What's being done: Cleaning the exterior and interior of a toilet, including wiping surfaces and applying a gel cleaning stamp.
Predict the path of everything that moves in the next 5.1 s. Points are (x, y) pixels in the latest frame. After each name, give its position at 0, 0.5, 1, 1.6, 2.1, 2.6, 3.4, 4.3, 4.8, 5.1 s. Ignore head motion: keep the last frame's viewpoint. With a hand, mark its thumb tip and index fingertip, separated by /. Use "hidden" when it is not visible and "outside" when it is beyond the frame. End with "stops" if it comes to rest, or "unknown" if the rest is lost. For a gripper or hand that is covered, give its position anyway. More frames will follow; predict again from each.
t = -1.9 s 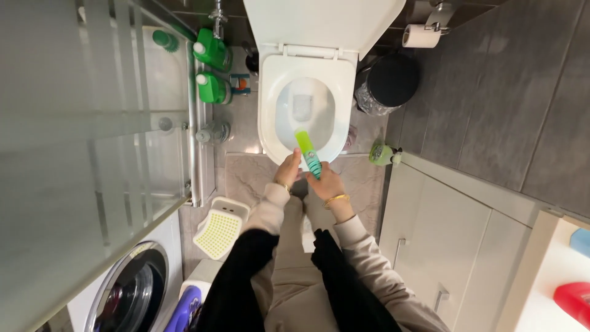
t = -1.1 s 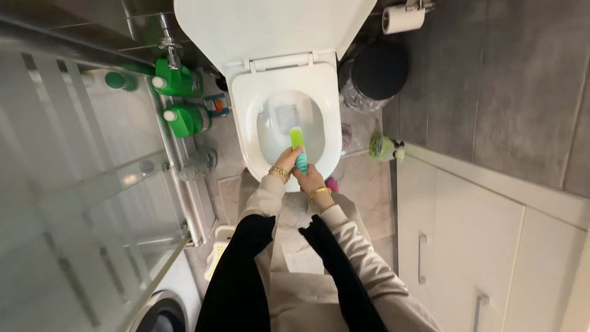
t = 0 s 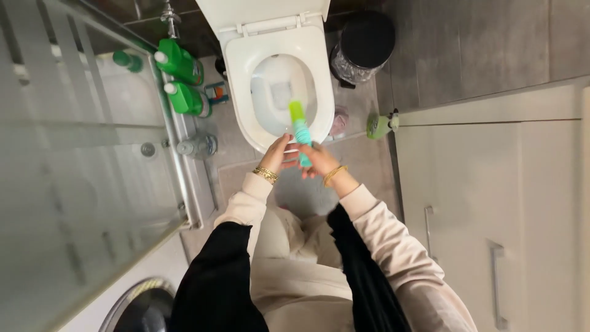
green and teal gel stamp applicator: (301, 132) (297, 84) (298, 97) (297, 101) (297, 99) (298, 101) (302, 97) (306, 94) (303, 93) (308, 90)
clear plastic applicator cap: (295, 102) (291, 72) (294, 86) (294, 89) (296, 85) (296, 85) (299, 85) (303, 81) (299, 81) (295, 71)
left hand: (285, 134)/(293, 138) (304, 76)/(305, 89) (304, 95)/(303, 102) (302, 95)/(302, 106) (300, 93)/(302, 101) (301, 91)/(305, 101) (307, 90)/(309, 96) (310, 85)/(312, 95) (308, 87)/(309, 91) (309, 72)/(311, 77)
right hand: (298, 147)/(296, 150) (293, 103)/(305, 104) (293, 104)/(299, 110) (293, 103)/(297, 114) (295, 98)/(294, 106) (298, 96)/(295, 101) (297, 105)/(304, 103) (299, 98)/(302, 96) (299, 109)/(303, 109) (316, 114)/(323, 104)

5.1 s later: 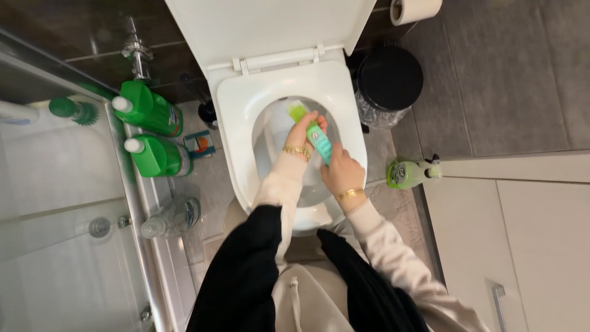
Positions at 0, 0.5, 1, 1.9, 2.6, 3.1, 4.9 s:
green and teal gel stamp applicator: (313, 134) (351, 190) (335, 181) (340, 209) (329, 203) (331, 211) (356, 177)
clear plastic applicator cap: (295, 109) (354, 187) (339, 172) (357, 223) (411, 193) (399, 208) hidden
left hand: (315, 111)/(317, 116) (373, 203)/(372, 185) (353, 189)/(353, 173) (357, 227)/(351, 203) (340, 225)/(339, 215) (344, 232)/(345, 214) (372, 180)/(374, 151)
right hand: (325, 166)/(334, 153) (332, 182)/(344, 168) (361, 204)/(367, 155) (348, 239)/(369, 206) (419, 215)/(406, 173) (408, 231)/(393, 184) unknown

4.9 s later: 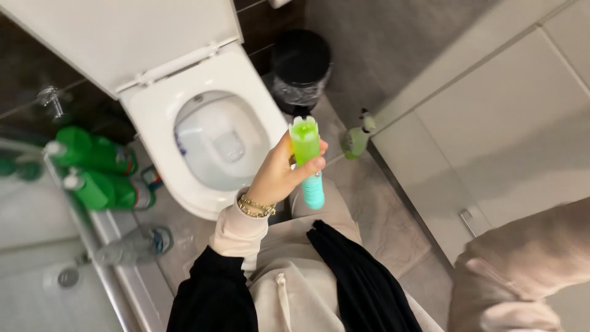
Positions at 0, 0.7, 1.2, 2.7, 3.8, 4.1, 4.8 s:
green and teal gel stamp applicator: (308, 162) (271, 122) (267, 130) (270, 139) (285, 142) (277, 143) (272, 150)
left hand: (321, 159)/(317, 136) (270, 112)/(277, 120) (262, 123)/(270, 127) (266, 130)/(275, 133) (278, 127)/(287, 131) (271, 127)/(277, 131) (278, 152)/(267, 123)

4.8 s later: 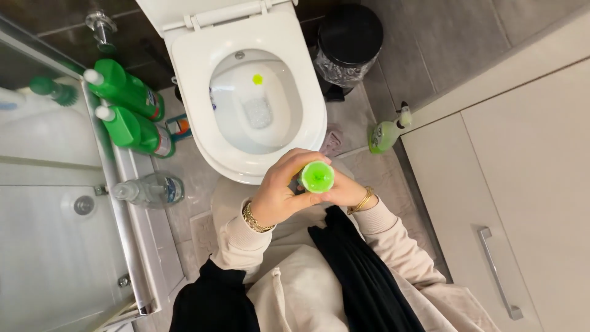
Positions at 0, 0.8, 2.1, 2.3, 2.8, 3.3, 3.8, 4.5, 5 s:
green and teal gel stamp applicator: (314, 179) (352, 185) (415, 243) (437, 246) (384, 219) (365, 210) (365, 212) (363, 223) (362, 225)
clear plastic applicator cap: hidden hidden hidden hidden (509, 245) (435, 232) (428, 236) (397, 214) (392, 171)
left hand: (327, 196)/(324, 161) (365, 218)/(352, 168) (412, 262)/(429, 226) (431, 271)/(452, 231) (382, 247)/(395, 198) (368, 242)/(364, 189) (366, 241)/(362, 193) (368, 248)/(371, 203) (356, 225)/(387, 212)
right hand: (312, 196)/(299, 178) (327, 211)/(327, 182) unknown

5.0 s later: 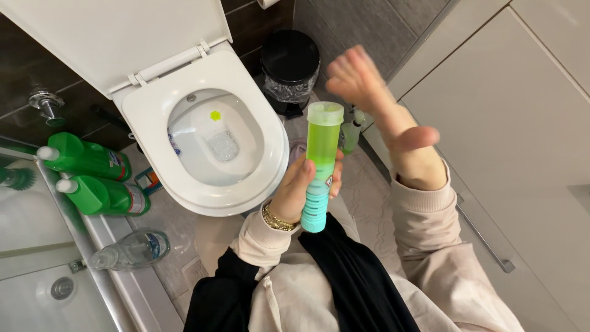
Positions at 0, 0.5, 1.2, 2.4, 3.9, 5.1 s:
green and teal gel stamp applicator: (319, 168) (334, 166) outside hidden hidden hidden
clear plastic applicator cap: (325, 113) (346, 107) outside hidden hidden hidden
white vanity drawer with metal handle: (562, 203) (562, 203) outside outside (489, 196) (489, 196)
white toilet lid: (124, 39) (124, 39) (124, 39) (124, 39) (136, 28) (160, 161)
pink cleaning cloth: (297, 152) (297, 152) (297, 152) (297, 152) hidden (270, 188)
left hand: (310, 162)/(339, 155) (298, 144)/(360, 162) outside (482, 286)/(463, 242) (121, 301)/(171, 262) (170, 258)/(181, 248)
right hand: (423, 148)/(344, 76) outside/(583, 241) (577, 305)/outside outside outside (279, 186)/(286, 175)

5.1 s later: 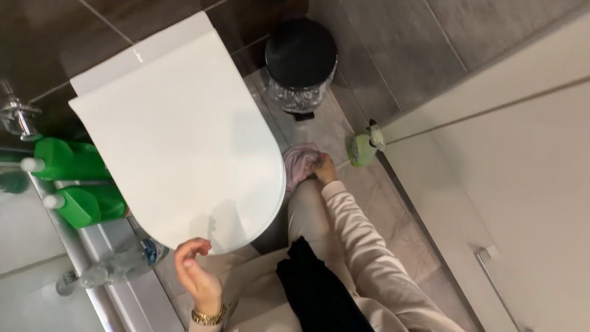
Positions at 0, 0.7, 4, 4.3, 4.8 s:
pink cleaning cloth: (301, 163) (356, 139) (52, 324) stops
left hand: (185, 261)/(199, 243) (209, 273)/(222, 260) outside outside unknown
right hand: (311, 164)/(322, 153) (364, 172)/(370, 163) outside outside/(303, 331) (349, 278)/(349, 261)

